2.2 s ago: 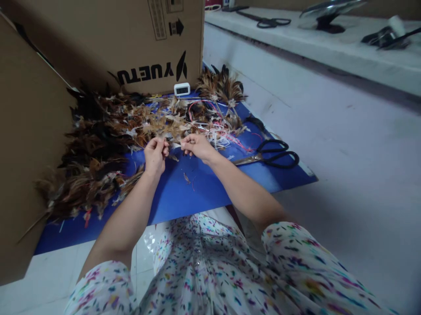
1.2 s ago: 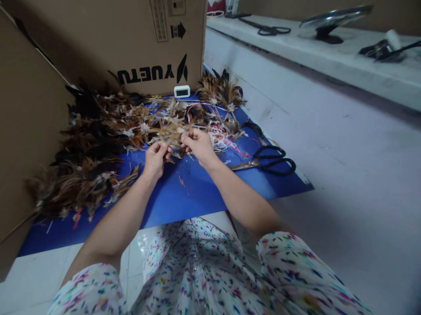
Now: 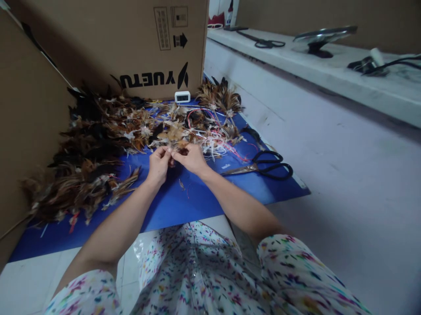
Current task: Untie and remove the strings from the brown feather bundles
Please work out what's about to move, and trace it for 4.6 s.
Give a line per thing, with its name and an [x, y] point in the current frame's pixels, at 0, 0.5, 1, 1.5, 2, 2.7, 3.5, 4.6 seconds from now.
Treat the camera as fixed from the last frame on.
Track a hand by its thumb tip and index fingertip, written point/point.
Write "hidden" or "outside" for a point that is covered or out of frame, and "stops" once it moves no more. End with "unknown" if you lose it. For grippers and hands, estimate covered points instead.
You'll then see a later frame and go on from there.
right hand: [171, 153]/[173, 154] [174, 152]/[168, 151] [175, 150]/[171, 152] [177, 147]/[175, 149] [176, 151]/[176, 150] [173, 153]/[176, 150] [175, 153]/[169, 150] [178, 147]/[176, 146]

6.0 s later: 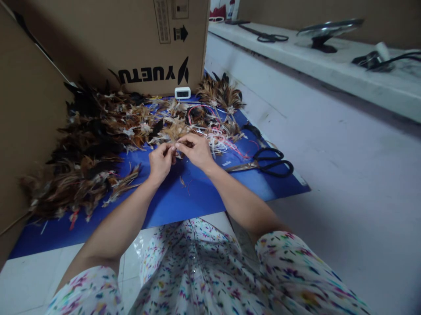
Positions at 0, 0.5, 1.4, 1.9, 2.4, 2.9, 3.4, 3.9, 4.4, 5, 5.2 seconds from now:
small bunch of brown feathers: [176, 134] [158, 131] [154, 130] [153, 128] [159, 129] [166, 132] [170, 134] [173, 134] stops
left hand: [175, 147]/[176, 152] [162, 136]/[161, 144] [160, 134]/[158, 142] [159, 133]/[157, 142] [164, 134]/[159, 143] [168, 137]/[164, 147] [170, 141]/[168, 149] [172, 143]/[170, 151] stops
right hand: [176, 144]/[176, 146] [179, 145]/[177, 146] [174, 160]/[173, 159] [176, 155]/[176, 154] [178, 146]/[180, 144] [181, 132]/[187, 133] [178, 138]/[183, 138] [172, 141]/[180, 141] [175, 142]/[182, 143] stops

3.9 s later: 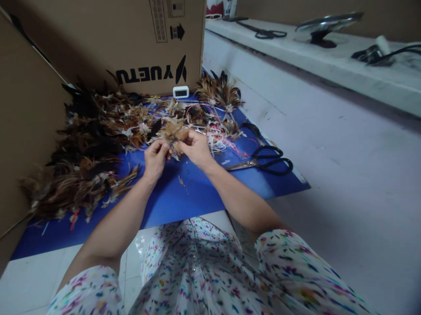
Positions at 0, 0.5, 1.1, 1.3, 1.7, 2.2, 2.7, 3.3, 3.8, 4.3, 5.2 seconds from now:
small bunch of brown feathers: [171, 134] [171, 134] [172, 135] [172, 134] [170, 133] [154, 128] [151, 128] [150, 128] [159, 131] [171, 135] [174, 134]
left hand: [170, 143]/[168, 151] [171, 143]/[170, 151] [172, 144]/[170, 151] [171, 144]/[171, 152] [169, 142]/[168, 151] [157, 136]/[156, 145] [156, 133]/[155, 144] [152, 132]/[152, 143] [158, 137]/[159, 144] [167, 144]/[169, 151] [170, 145]/[171, 150]
right hand: [169, 141]/[178, 141] [173, 142]/[180, 143] [173, 145]/[178, 143] [172, 144]/[178, 144] [165, 147]/[174, 147] [178, 151]/[176, 150] [178, 159]/[178, 161] [178, 154]/[179, 154] [173, 141]/[180, 141] [175, 141]/[177, 142] [174, 144]/[176, 145]

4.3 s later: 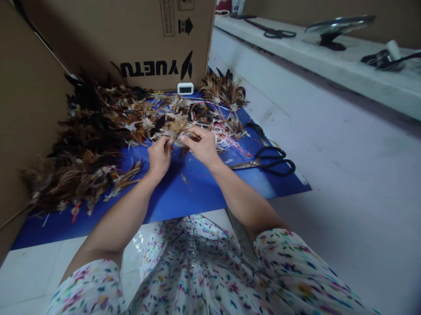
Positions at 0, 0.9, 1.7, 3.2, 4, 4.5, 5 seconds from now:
small bunch of brown feathers: [176, 130] [179, 130] [178, 130] [157, 121] [161, 124] [173, 130] [175, 130]
left hand: [171, 140]/[172, 147] [175, 141]/[175, 147] [174, 142]/[175, 147] [159, 125]/[156, 138] [163, 127]/[159, 139] [173, 135]/[169, 141] [170, 136]/[168, 140]
right hand: [180, 137]/[182, 138] [178, 140]/[181, 141] [179, 138]/[184, 142] [182, 154]/[184, 154] [189, 128]/[194, 132] [189, 126]/[195, 131] [189, 126]/[191, 131]

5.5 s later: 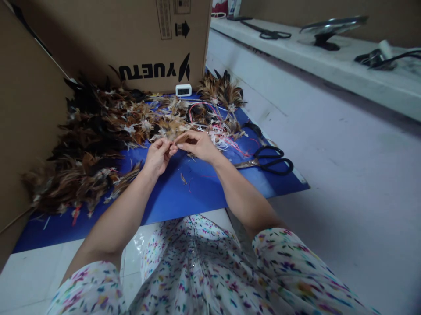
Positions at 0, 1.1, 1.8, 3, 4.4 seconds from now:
right hand: [175, 146]/[175, 145] [186, 125]/[194, 125] [178, 130]/[188, 134] [180, 138]/[185, 141] [185, 125]/[187, 131]

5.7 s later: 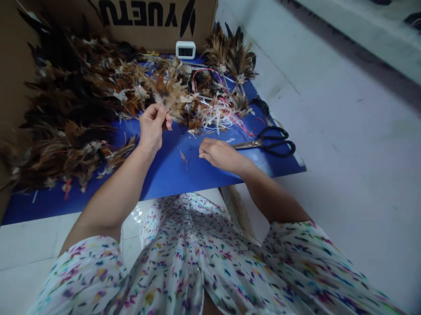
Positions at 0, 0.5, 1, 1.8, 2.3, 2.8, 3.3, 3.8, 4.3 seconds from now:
small bunch of brown feathers: [166, 93] [168, 96] [170, 99] [177, 104] [177, 104] [187, 109] [191, 113] [188, 112] [197, 127]
left hand: [168, 102]/[165, 112] [170, 102]/[163, 115] [173, 107]/[164, 118] [180, 120]/[176, 124] [177, 116]/[175, 124] [179, 131]/[184, 134] [179, 119]/[181, 126] [176, 129]/[181, 133] [188, 127]/[187, 133]
right hand: [201, 155]/[202, 157] [199, 126]/[201, 122] [195, 114]/[194, 117] [195, 115]/[193, 121] [189, 122]/[187, 127] [190, 120]/[187, 125] [187, 124]/[189, 128] [187, 125]/[187, 131] [191, 122]/[192, 126]

